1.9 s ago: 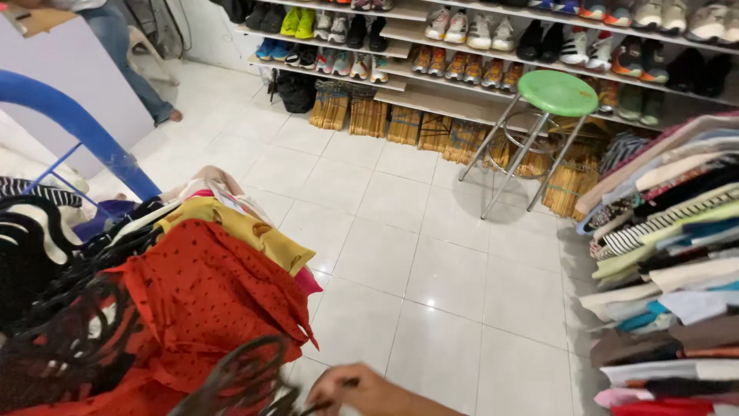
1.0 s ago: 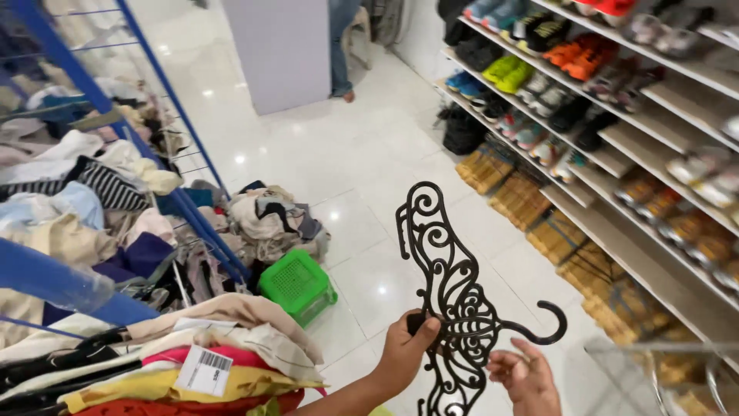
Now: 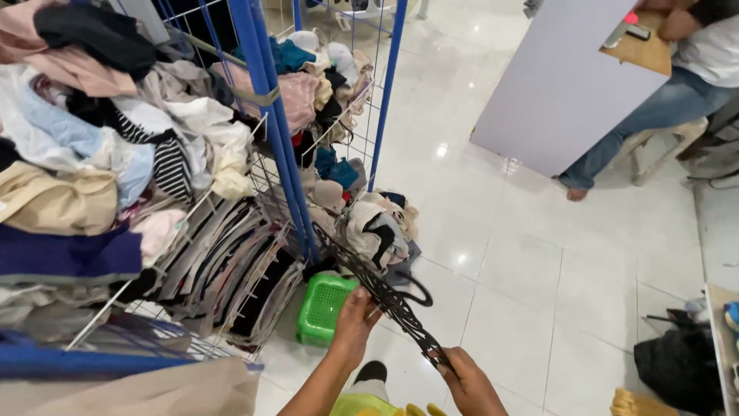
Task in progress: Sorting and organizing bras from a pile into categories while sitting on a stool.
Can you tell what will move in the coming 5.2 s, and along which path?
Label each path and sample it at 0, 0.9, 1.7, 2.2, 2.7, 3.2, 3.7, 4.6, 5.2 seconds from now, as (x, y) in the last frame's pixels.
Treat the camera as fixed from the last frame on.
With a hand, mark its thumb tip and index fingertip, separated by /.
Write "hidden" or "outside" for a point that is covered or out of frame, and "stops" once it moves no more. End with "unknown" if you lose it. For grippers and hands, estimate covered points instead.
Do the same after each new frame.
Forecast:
black ornate plastic hanger: (388, 300) (460, 85) (342, 13) (332, 34) (346, 42) (315, 41) hidden hidden hidden
small green plastic stool: (326, 309) (326, 309) (326, 309) (326, 309) (326, 309) (326, 309) (326, 309) (318, 315) (406, 289)
left hand: (359, 293)/(367, 289) (377, 257)/(372, 254) (391, 250)/(379, 243) (408, 243)/(400, 245) (405, 255)/(397, 258) (373, 333)/(367, 334) (391, 325)/(388, 322) (386, 383)/(384, 379) (362, 353)/(357, 352)
right hand: (442, 367)/(438, 355) (504, 106)/(499, 104) outside (371, 3)/(363, 9) (391, 36)/(387, 14) (401, 186)/(393, 174) (400, 267)/(398, 265) (329, 301)/(321, 283) (392, 308)/(379, 295)

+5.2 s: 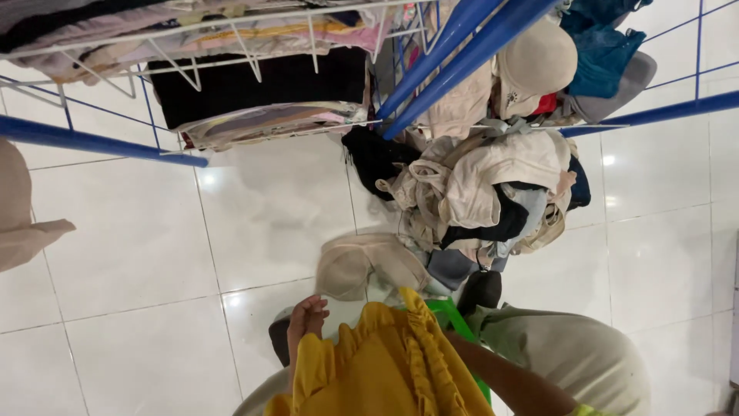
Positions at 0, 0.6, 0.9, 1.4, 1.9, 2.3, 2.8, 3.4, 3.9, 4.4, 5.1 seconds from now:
beige bra: (369, 266) (394, 272) (394, 270) (471, 214) (730, 320) outside outside (550, 342) (464, 227) (477, 252) (499, 273)
left hand: (319, 307)/(317, 298) (364, 264)/(360, 243) (368, 265)/(364, 252) (451, 210)/(453, 193) outside outside (413, 397)/(379, 355) (314, 304)/(321, 293) (294, 256)/(292, 256) (215, 276)/(215, 279) (489, 331)/(496, 300)
right hand: (407, 308)/(415, 270) (493, 286)/(498, 256) (484, 246)/(491, 220) (449, 244)/(450, 226) (623, 384)/outside outside outside (733, 336)/(712, 309) (563, 256)/(555, 250) (631, 294)/(614, 285) (536, 310)/(536, 293)

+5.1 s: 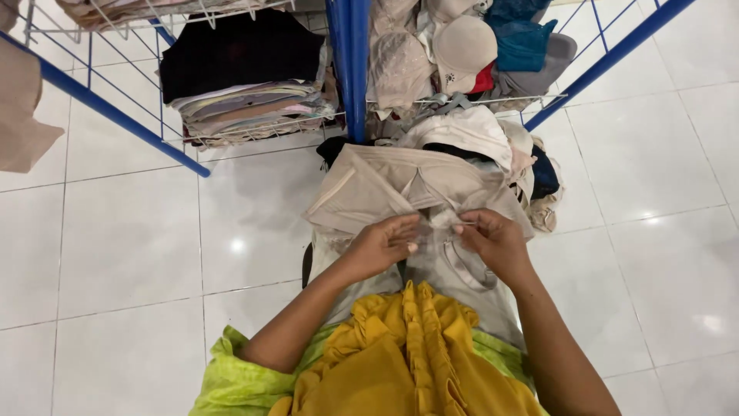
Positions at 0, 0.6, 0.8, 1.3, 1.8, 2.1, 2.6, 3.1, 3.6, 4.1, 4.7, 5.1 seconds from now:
beige bra: (413, 188) (415, 183) (415, 186) (419, 188) (427, 195) (424, 194) (423, 191) stops
left hand: (413, 244)/(420, 219) (392, 239)/(399, 229) (408, 251)/(404, 242) (416, 245)/(422, 243) (415, 245)/(419, 243) (417, 248)/(415, 245) (420, 255)/(422, 252) (421, 262)/(419, 268) (422, 258)/(444, 258) (429, 257)/(436, 254) (417, 260)/(421, 255) (406, 263)/(416, 258)
right hand: (459, 229)/(460, 218) (480, 231)/(479, 222) (485, 237)/(479, 231) (456, 264)/(446, 258) (452, 266)/(444, 266) (446, 262)/(442, 266) (441, 272)/(432, 275) (463, 265)/(458, 271) (444, 270)/(434, 271) (447, 261)/(448, 261) (441, 267)/(450, 270) (447, 288)/(447, 276)

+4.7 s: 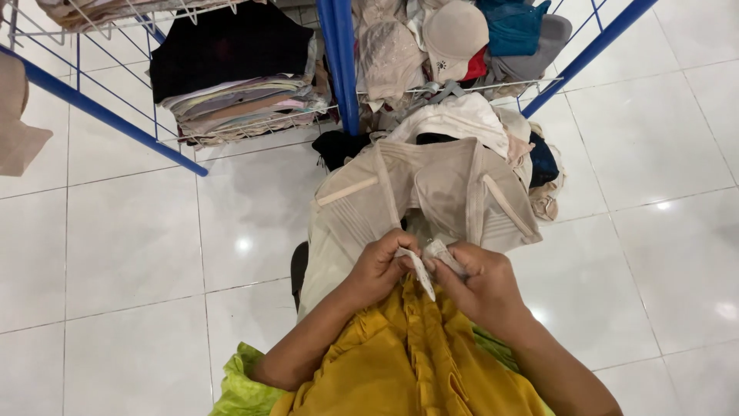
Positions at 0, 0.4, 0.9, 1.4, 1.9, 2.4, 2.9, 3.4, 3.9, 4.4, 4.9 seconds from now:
beige bra: (416, 185) (413, 185) (411, 185) (412, 184) (411, 211) (430, 95) (387, 212) (355, 215) (362, 222) (359, 212) (359, 212)
left hand: (411, 257)/(415, 252) (399, 261)/(408, 256) (410, 267)/(413, 263) (403, 266)/(413, 263) (282, 188)/(278, 180) (265, 165)/(248, 144) (297, 285)/(291, 273) (285, 291)/(288, 280) (305, 278)/(298, 263) (340, 216)/(335, 195) (335, 213)/(330, 192)
right hand: (434, 265)/(443, 268) (438, 287)/(438, 274) (439, 283)/(435, 267) (442, 287)/(433, 273) (567, 230)/(563, 214) (599, 143)/(605, 132) (486, 246)/(488, 235) (476, 229)/(473, 215) (483, 218)/(475, 215) (464, 147)/(460, 121) (494, 150)/(505, 139)

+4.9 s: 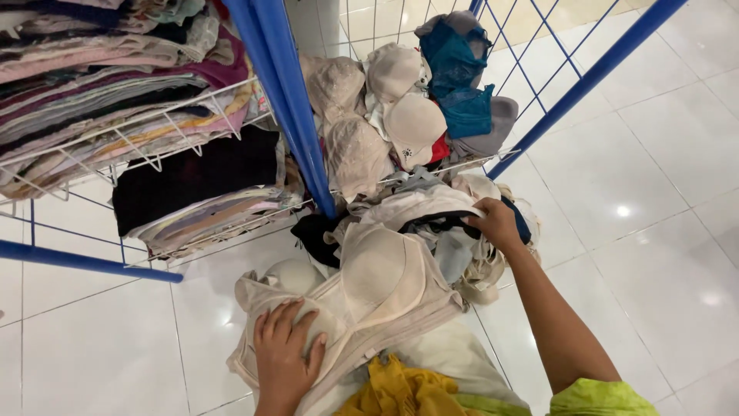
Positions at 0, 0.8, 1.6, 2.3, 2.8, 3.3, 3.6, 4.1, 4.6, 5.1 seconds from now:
white sports bra: (423, 208) (452, 203) (364, 273) (327, 303) (336, 318) (336, 319) (347, 305) stops
black lace bra: (439, 225) (439, 225) (439, 225) (439, 225) (439, 225) (439, 225) (434, 231) (453, 225) (494, 179) (384, 234)
left hand: (322, 334)/(313, 312) (318, 337)/(311, 316) (258, 271)/(256, 234) (222, 393)/(228, 367) outside outside/(241, 412) (300, 341)/(282, 312) (317, 321)/(308, 298) (326, 319)/(314, 294) (280, 309)/(266, 273)
right hand: (465, 223)/(473, 211) (515, 152)/(507, 140) (443, 159)/(445, 164) (445, 284)/(436, 277) (461, 292)/(452, 291) (471, 296)/(455, 287) (459, 248)/(464, 231) (486, 214)/(487, 216) (524, 139)/(512, 130) (421, 203)/(428, 183)

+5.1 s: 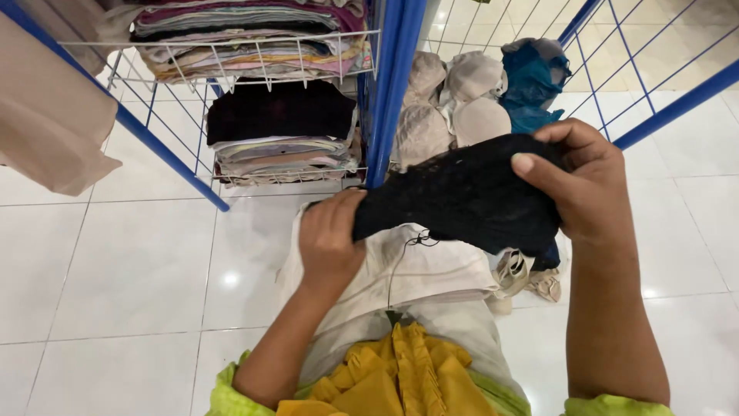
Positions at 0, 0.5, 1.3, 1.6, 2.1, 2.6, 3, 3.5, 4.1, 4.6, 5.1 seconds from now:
black lace bra: (462, 194) (382, 239) (391, 239) (409, 191) (394, 264) (383, 271) (365, 256) stops
light blue-grey bra: (474, 194) (474, 194) (474, 194) (474, 194) (474, 194) (474, 194) (474, 194) (475, 204) (539, 203) (474, 131) (467, 124)
left hand: (354, 231)/(358, 191) (336, 274)/(346, 247) (232, 234)/(257, 192) (221, 241)/(263, 204) (267, 333)/(306, 297) (283, 333)/(293, 304) (366, 257)/(365, 238) (357, 246)/(356, 233) (357, 244)/(357, 230) (458, 204)/(429, 141) (385, 157)/(401, 130)
right hand: (525, 158)/(534, 144) (440, 235)/(460, 207) (561, 212)/(530, 177) (569, 200)/(544, 163) (517, 264)/(492, 232) (498, 289)/(495, 249) (436, 247)/(443, 215) (460, 246)/(490, 227) (587, 204)/(591, 194) (528, 150)/(516, 96) (553, 104)/(544, 93)

